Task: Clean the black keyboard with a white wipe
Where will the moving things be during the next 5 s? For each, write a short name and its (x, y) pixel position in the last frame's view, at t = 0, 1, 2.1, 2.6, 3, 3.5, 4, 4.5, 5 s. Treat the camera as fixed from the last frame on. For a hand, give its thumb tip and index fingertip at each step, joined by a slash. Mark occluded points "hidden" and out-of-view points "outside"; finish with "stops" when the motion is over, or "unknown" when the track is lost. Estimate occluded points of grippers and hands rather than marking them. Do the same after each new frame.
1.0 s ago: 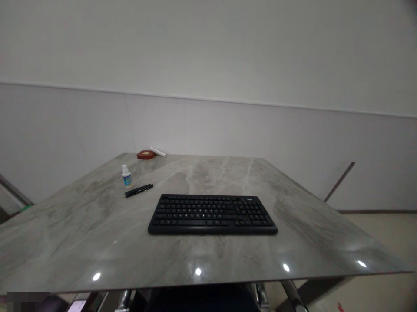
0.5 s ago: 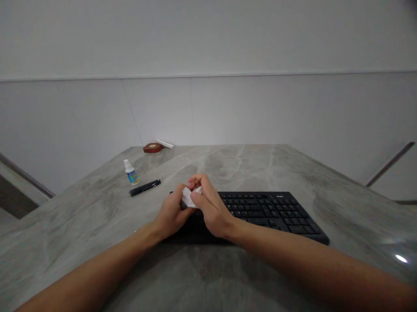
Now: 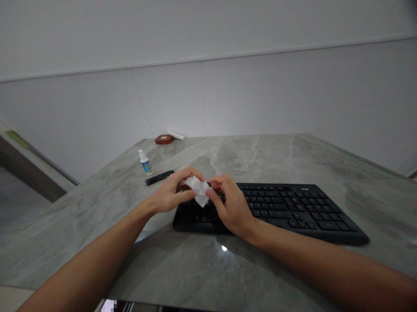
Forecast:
white wipe: (199, 190) (204, 201) (204, 192) (203, 194) (201, 195) (199, 198) (183, 202) (179, 206) (188, 204)
left hand: (198, 191)/(202, 182) (205, 193)/(204, 189) (205, 193)/(207, 182) (201, 181)/(207, 195) (203, 197)/(204, 199) (203, 205)/(200, 199) (185, 209)/(184, 208) (180, 206)/(171, 212) (189, 208)/(192, 204)
right hand: (210, 191)/(207, 185) (211, 189)/(207, 186) (214, 197)/(210, 196) (210, 192)/(207, 190) (206, 199)/(202, 188) (204, 203)/(201, 194) (209, 199)/(205, 190) (208, 200)/(204, 194) (208, 201)/(203, 194)

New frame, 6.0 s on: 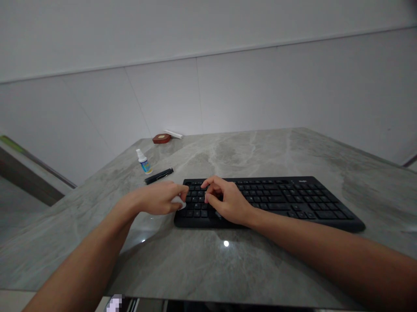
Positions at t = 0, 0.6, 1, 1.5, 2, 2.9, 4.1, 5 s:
white wipe: (179, 202) (176, 203) (180, 201) (185, 201) (187, 201) (176, 202) (178, 202) (188, 201)
left hand: (178, 207)/(183, 204) (175, 209)/(179, 208) (181, 207)/(184, 207) (185, 206)/(189, 208) (186, 207)/(191, 207) (173, 209)/(177, 211) (177, 208)/(182, 208) (191, 205)/(192, 205)

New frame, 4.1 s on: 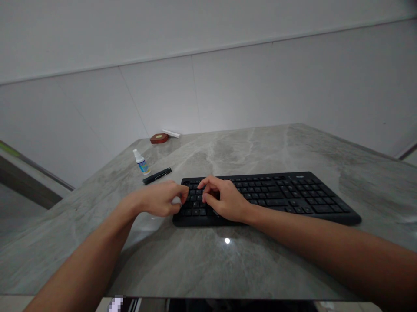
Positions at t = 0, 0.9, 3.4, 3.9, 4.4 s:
white wipe: (177, 201) (187, 200) hidden hidden (181, 199)
left hand: (176, 207)/(181, 207) (190, 204)/(191, 204) unknown

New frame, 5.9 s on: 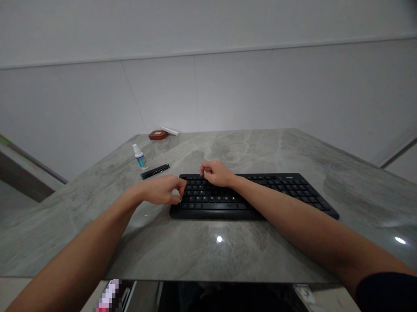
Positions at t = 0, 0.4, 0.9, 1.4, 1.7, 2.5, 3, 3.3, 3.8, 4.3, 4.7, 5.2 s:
white wipe: (176, 193) (183, 193) (176, 193) (183, 191) (180, 192) (185, 194) (191, 170) (194, 170) (195, 168) (198, 187) (199, 187) (200, 179)
left hand: (178, 200)/(180, 200) (182, 199)/(185, 199) (178, 197)/(179, 197) (187, 195)/(187, 196) (183, 196)/(184, 197) (188, 199)/(189, 200) (193, 172)/(195, 166) (193, 171)/(197, 167) (192, 169)/(194, 167) (193, 187)/(188, 190) (195, 187)/(194, 186) (193, 187)/(188, 187)
right hand: (207, 176)/(203, 178) (207, 176)/(202, 179) (207, 176)/(202, 179) (207, 177)/(201, 179) (207, 176)/(201, 179) (207, 177)/(201, 179) (193, 174)/(197, 171) (191, 184)/(189, 158) (191, 176)/(185, 161) (196, 192)/(199, 192) (197, 191)/(199, 191) (191, 187)/(191, 183)

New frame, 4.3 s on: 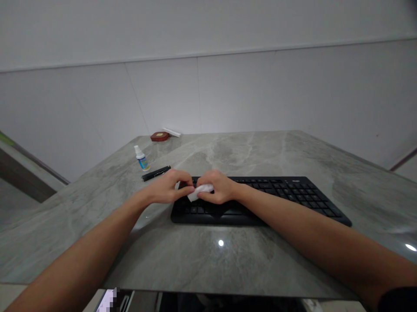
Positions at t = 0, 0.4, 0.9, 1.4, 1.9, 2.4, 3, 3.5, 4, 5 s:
white wipe: (200, 191) (201, 190) (203, 182) (200, 197) (199, 198) (200, 197) (198, 180) (197, 177) (198, 178) (199, 199)
left hand: (196, 190)/(190, 193) (197, 190)/(196, 189) (195, 190)/(190, 190) (191, 182)/(194, 182) (190, 183)/(194, 183) (190, 183)/(194, 182) (197, 184)/(194, 178) (194, 174)/(192, 166) (192, 175)/(197, 175) (189, 186)/(192, 182)
right hand: (198, 195)/(201, 196) (199, 195)/(202, 194) (193, 190)/(193, 185) (197, 201)/(193, 202) (196, 203)/(193, 203) (194, 202)/(195, 201) (198, 188)/(198, 188) (192, 182)/(186, 171) (194, 178)/(196, 180) (195, 202)/(195, 204)

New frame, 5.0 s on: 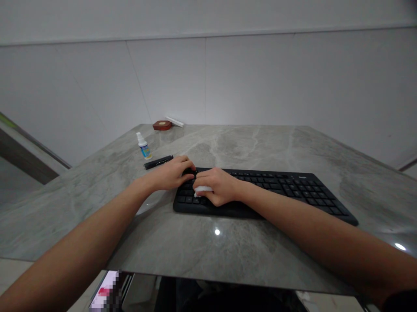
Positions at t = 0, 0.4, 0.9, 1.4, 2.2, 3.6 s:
left hand: (192, 176)/(195, 173) (192, 176)/(195, 173) (189, 192)/(196, 173) stops

